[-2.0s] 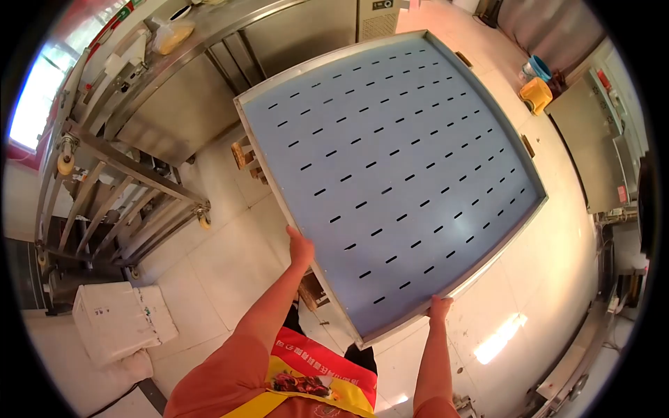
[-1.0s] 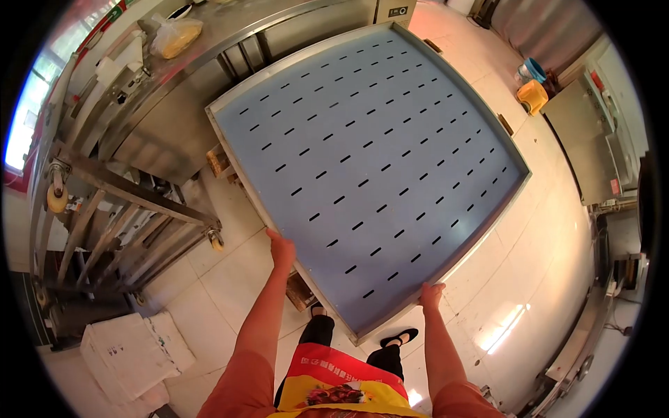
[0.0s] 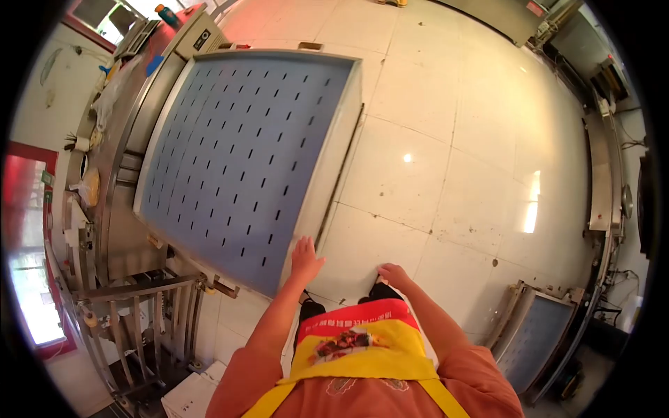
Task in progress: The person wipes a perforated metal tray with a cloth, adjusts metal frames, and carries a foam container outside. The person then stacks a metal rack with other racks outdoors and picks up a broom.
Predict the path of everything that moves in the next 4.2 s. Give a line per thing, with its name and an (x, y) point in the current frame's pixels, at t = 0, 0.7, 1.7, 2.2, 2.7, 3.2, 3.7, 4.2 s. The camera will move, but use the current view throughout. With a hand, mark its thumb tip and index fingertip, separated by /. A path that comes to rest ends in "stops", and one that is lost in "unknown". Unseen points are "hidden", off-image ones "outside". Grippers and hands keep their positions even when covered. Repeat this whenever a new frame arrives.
left hand: (317, 259)/(304, 239) (322, 174)/(316, 172) (309, 16)/(307, 21) outside outside outside/(175, 3) stops

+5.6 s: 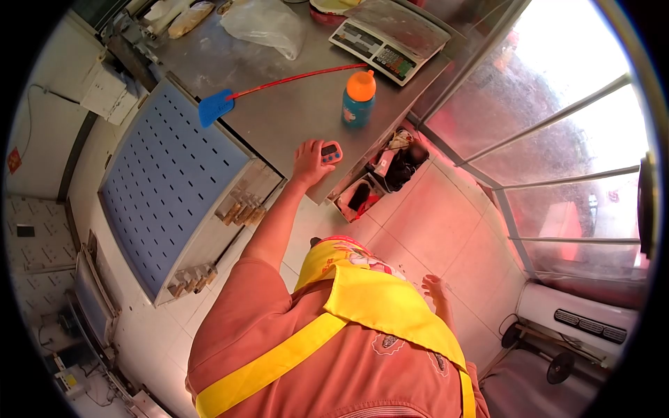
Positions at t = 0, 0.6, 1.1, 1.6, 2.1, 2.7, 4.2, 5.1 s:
clear plastic door curtain: (541, 136) (541, 136) (541, 136) (541, 136) (541, 136) (614, 153) hidden hidden
left hand: (330, 167)/(324, 142) (334, 161)/(329, 138) (339, 159)/(333, 137) (399, 166)/(394, 140) (477, 185)/(474, 182) (577, 177)/(579, 174) (565, 142)/(562, 139) (583, 137)/(581, 136)
right hand: (424, 278)/(426, 276) (429, 269)/(430, 269) (441, 278)/(441, 278) (476, 285)/(474, 286) (497, 264)/(494, 267) (560, 212)/(557, 213) (590, 194)/(588, 196) (591, 185)/(591, 186)

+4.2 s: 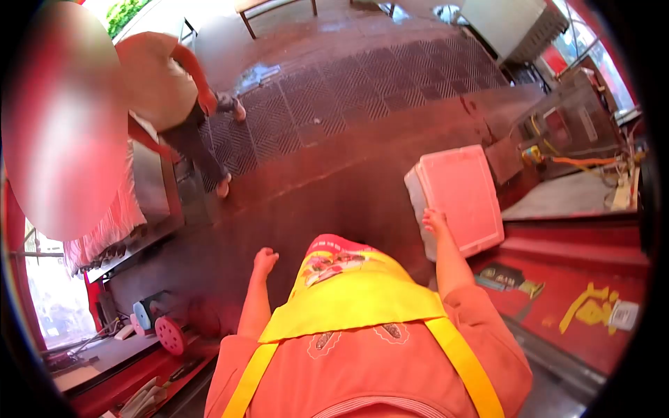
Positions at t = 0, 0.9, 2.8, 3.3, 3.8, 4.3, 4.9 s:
left hand: (276, 257)/(271, 254) (322, 69)/(318, 69) outside outside outside outside outside
right hand: (425, 211)/(426, 210) (423, 108)/(424, 110) outside outside outside outside outside

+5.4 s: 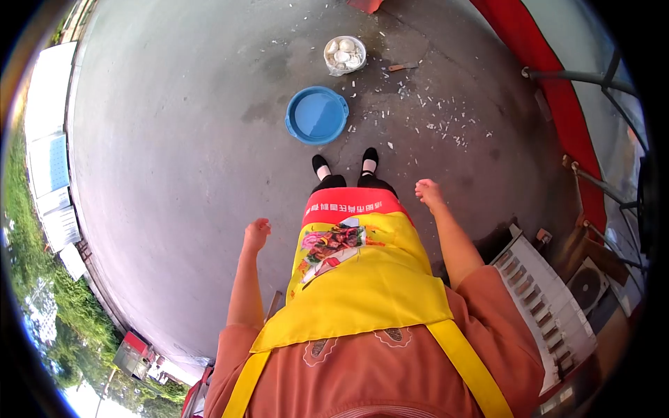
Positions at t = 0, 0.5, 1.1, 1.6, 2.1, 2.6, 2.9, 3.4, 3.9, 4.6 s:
left hand: (269, 225)/(268, 221) (275, 164)/(275, 158) (293, 201)/(291, 194) (276, 173)/(276, 174) (232, 181)/(232, 180) (206, 267)/(210, 271) (189, 265)/(192, 267) (152, 269)/(153, 268) (148, 263)/(150, 263) (102, 259)/(103, 259)
right hand: (417, 184)/(418, 184) (379, 262)/(378, 260) (406, 247)/(407, 245) (379, 237)/(380, 237) (366, 220)/(367, 218) (275, 152)/(280, 158) (181, 165)/(185, 166) (110, 170)/(111, 171) (91, 220)/(91, 218) (74, 211)/(75, 210)

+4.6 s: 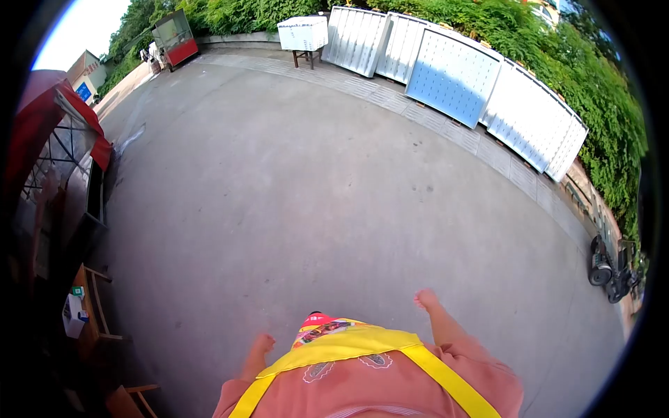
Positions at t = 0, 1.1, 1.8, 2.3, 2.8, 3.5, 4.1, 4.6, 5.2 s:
ribbed metal steamer rack with wooden handles: (353, 40) (353, 40) (353, 40) (353, 40) (353, 40) (360, 37) (359, 38) (364, 37) (377, 40)
left hand: (275, 341)/(273, 341) (298, 108)/(298, 111) (333, 37)/(333, 39) (312, 46)/(312, 47) (341, 13)/(341, 14) (348, 7)/(348, 10) (348, 6)/(348, 7) (351, 5)/(352, 6) (361, 5)/(362, 6)
right hand: (416, 294)/(415, 296) (389, 88)/(389, 90) (386, 64)/(385, 65) (370, 21)/(371, 23) (374, 9)/(376, 9) (372, 9)/(375, 9) (369, 8)/(371, 8) (374, 6)/(376, 6) (388, 8)/(391, 7)

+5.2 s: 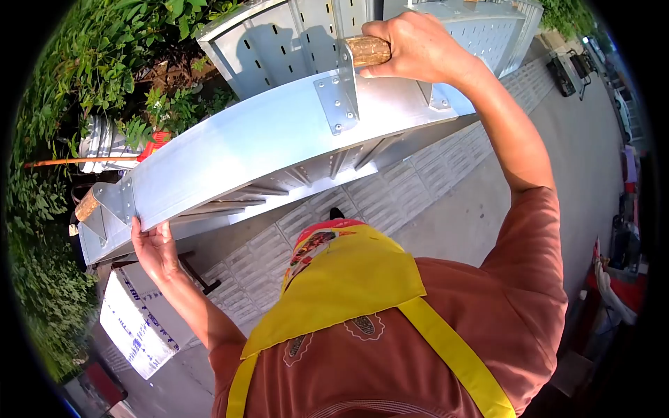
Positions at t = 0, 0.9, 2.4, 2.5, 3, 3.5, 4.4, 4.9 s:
ribbed metal steamer rack with wooden handles: (287, 162) (420, 159) (539, 100) (542, 94) (541, 73) (528, 58) (491, 44) (491, 44)
left hand: (133, 221)/(139, 210) (468, 178)/(460, 164) (592, 95)/(589, 94) (592, 90)/(588, 89) (582, 67)/(579, 66) (567, 46)/(564, 46) (579, 136)/(580, 136) (575, 146)/(573, 146)
right hand: (375, 68)/(381, 45) (570, 139)/(573, 132) (597, 87)/(598, 85) (596, 81)/(597, 79) (587, 57)/(587, 54) (568, 36)/(567, 32) (558, 70)/(558, 71) (550, 96)/(551, 96)

